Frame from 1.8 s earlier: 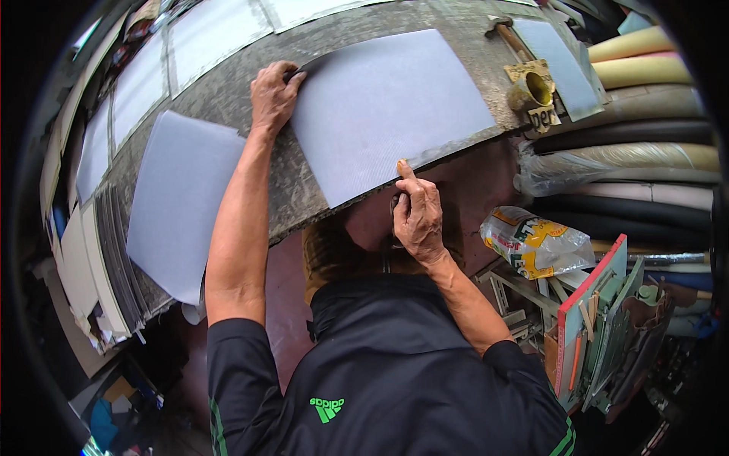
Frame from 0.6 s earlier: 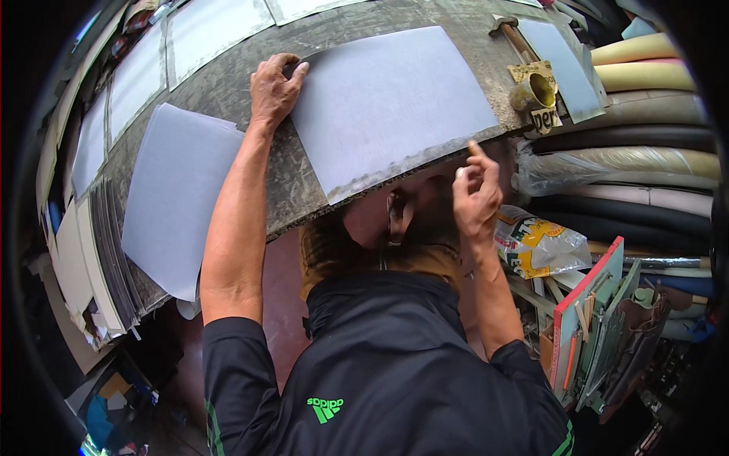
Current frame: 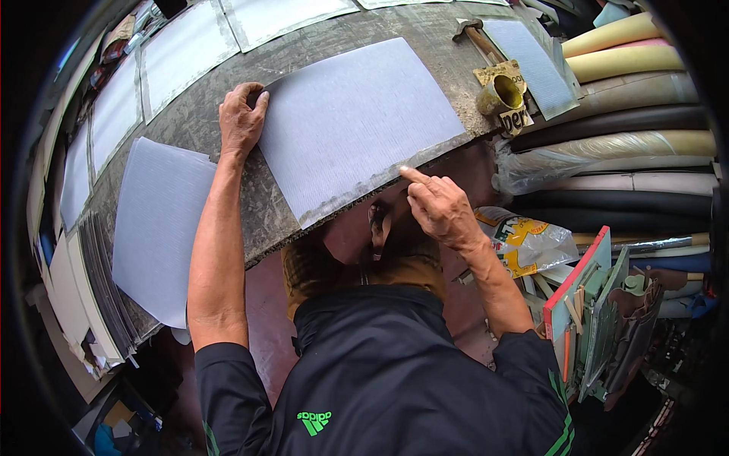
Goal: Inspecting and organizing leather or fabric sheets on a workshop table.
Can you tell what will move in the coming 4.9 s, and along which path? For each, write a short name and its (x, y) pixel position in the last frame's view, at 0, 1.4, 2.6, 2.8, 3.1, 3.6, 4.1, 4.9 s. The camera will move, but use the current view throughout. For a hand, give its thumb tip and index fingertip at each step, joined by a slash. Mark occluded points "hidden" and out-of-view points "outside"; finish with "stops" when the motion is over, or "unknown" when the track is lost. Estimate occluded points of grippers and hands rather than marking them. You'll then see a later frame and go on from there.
pale grey leather sheet with dark purple underside: (358, 123) (357, 122) (356, 121) (359, 119) (357, 121) (370, 104) (490, 95) (398, 42)
left hand: (266, 93)/(259, 85) (270, 90)/(267, 85) (271, 90)/(265, 82) (272, 89)/(266, 81) (272, 91)/(267, 83) (282, 61)/(291, 43) outside (329, 90)/(324, 72)
right hand: (420, 195)/(422, 188) (356, 228)/(359, 221) (328, 270)/(329, 267) (354, 240)/(358, 238) (320, 271)/(317, 260) (293, 195)/(322, 146) (609, 99)/(615, 93) (467, 64)/(469, 59)

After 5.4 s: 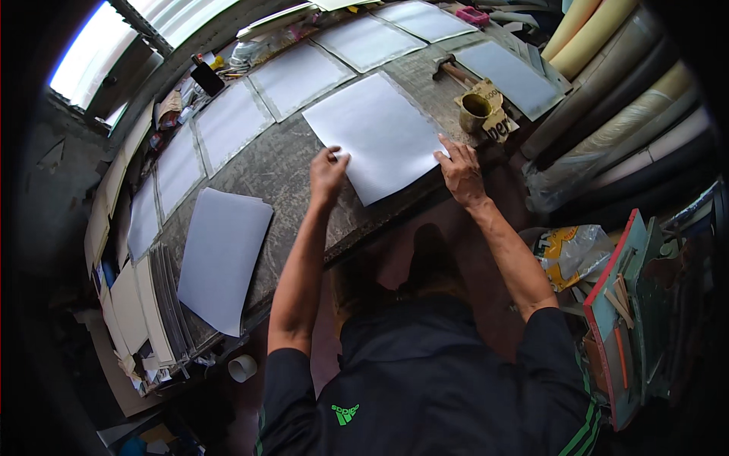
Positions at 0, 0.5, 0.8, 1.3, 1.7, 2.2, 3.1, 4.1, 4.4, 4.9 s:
left hand: (345, 158)/(337, 151) (353, 165)/(340, 152) (356, 179)/(339, 158) (354, 170)/(342, 156) (351, 172)/(341, 161) (354, 176)/(341, 163) (341, 164)/(331, 151) (335, 164)/(325, 150) unknown
right hand: (441, 162)/(437, 153) (496, 131)/(502, 96) (468, 133)/(473, 81) (487, 132)/(492, 79) (475, 158)/(477, 127) (462, 169)/(466, 156) (414, 217)/(410, 201) (480, 132)/(492, 85) (474, 135)/(480, 77) (486, 138)/(495, 94)

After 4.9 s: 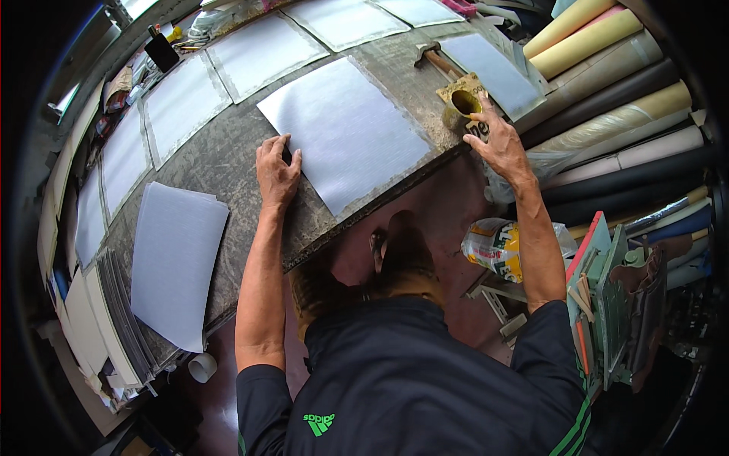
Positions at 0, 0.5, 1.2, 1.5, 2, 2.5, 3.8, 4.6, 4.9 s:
pale grey leather sheet with dark purple underside: (344, 131) (344, 134) (347, 133) (342, 135) (343, 133) (342, 131) (353, 88) (326, 133) (332, 142)
left hand: (296, 151)/(287, 135) (296, 153)/(287, 136) (300, 150)/(289, 134) (298, 150)/(288, 133) (281, 158)/(286, 136) (290, 152)/(287, 134) (253, 74)/(258, 58) (297, 198)/(304, 190) (297, 215)/(304, 202)
right hand: (468, 137)/(484, 92) (437, 165)/(441, 153) (363, 230)/(352, 214) (381, 215)/(378, 202) (400, 201)/(396, 190) (433, 179)/(438, 164) (461, 33)/(458, 16) (409, 133)/(405, 129) (420, 148)/(417, 140)

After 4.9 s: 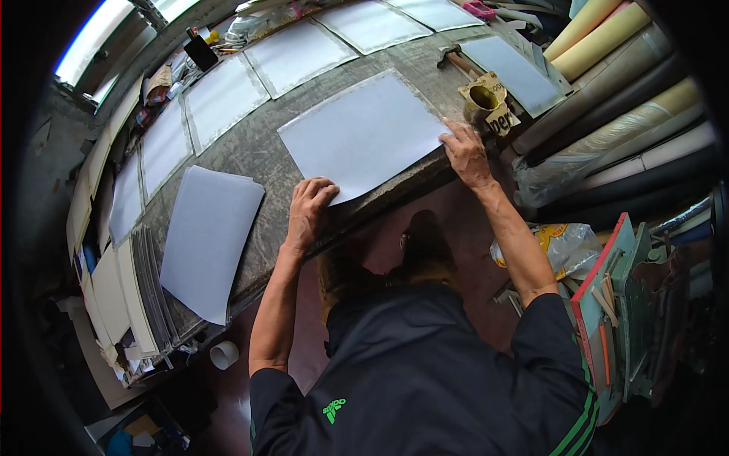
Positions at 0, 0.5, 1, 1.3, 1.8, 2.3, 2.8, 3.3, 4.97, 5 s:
pale grey leather sheet with dark purple underside: (364, 135) (371, 141) stops
left hand: (331, 200)/(337, 188) (338, 210)/(341, 196) (301, 184)/(309, 164) (300, 156)/(287, 137) (298, 146)/(300, 131) (307, 154)/(307, 143) stops
right hand: (448, 143)/(444, 136) (463, 155)/(456, 144) (480, 124)/(491, 79) (475, 131)/(485, 76) (497, 133)/(502, 87) (467, 162)/(467, 150) (448, 176)/(451, 162) (382, 222)/(373, 206) (373, 232)/(371, 226) (389, 220)/(389, 213)

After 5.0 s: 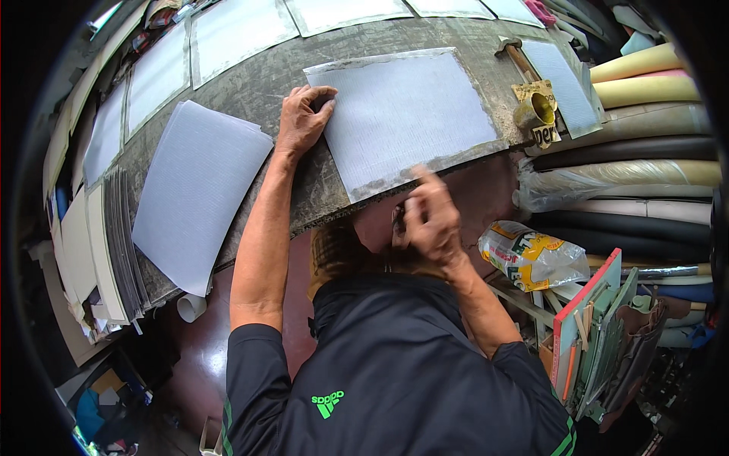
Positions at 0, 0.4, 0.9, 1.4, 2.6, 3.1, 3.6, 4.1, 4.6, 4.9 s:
pale grey leather sheet with dark purple underside: (404, 116) (403, 120) (403, 118) (418, 111) outside (412, 86) (418, 95) stops
left hand: (333, 104)/(334, 93) (328, 104)/(331, 94) (316, 104)/(328, 92) (330, 97)/(336, 86) outside (392, 164)/(406, 155) (384, 168)/(392, 158) (385, 167)/(389, 159) (384, 165)/(390, 157) (380, 158)/(389, 150)
right hand: (411, 205)/(414, 197) (397, 221)/(402, 219) (492, 172)/(500, 169) (342, 161)/(360, 142) outside (483, 138)/(481, 130) (488, 148)/(485, 139) (536, 128)/(558, 97) (523, 124)/(550, 76) (534, 138)/(561, 99)

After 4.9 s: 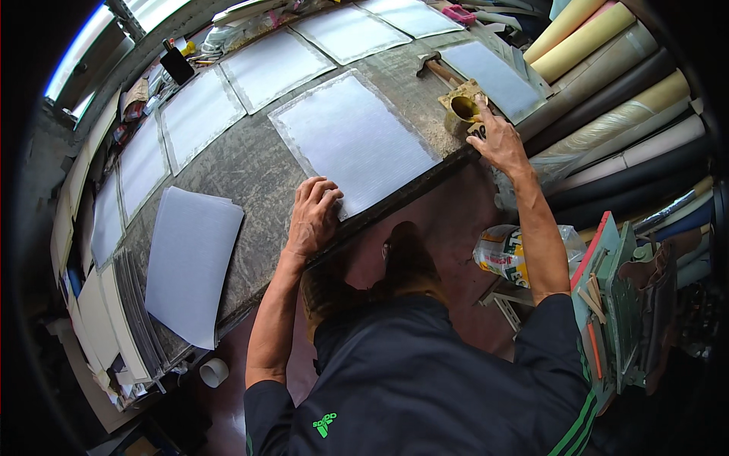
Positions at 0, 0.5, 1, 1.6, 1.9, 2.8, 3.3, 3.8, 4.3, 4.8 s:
left hand: (334, 204)/(339, 195) (331, 205)/(342, 197) (332, 204)/(343, 197) (297, 201)/(308, 174) (294, 199)/(301, 174) (327, 223)/(320, 193) (319, 208)/(302, 193) (320, 201)/(317, 194) (332, 191)/(322, 188) (337, 185)/(323, 172)
right hand: (472, 138)/(483, 92) (445, 175)/(446, 164) (403, 209)/(402, 190) (421, 192)/(422, 180) (386, 216)/(380, 206) (411, 198)/(404, 188) (402, 204)/(391, 192) (437, 185)/(434, 172) (382, 221)/(383, 209) (433, 159)/(430, 148)

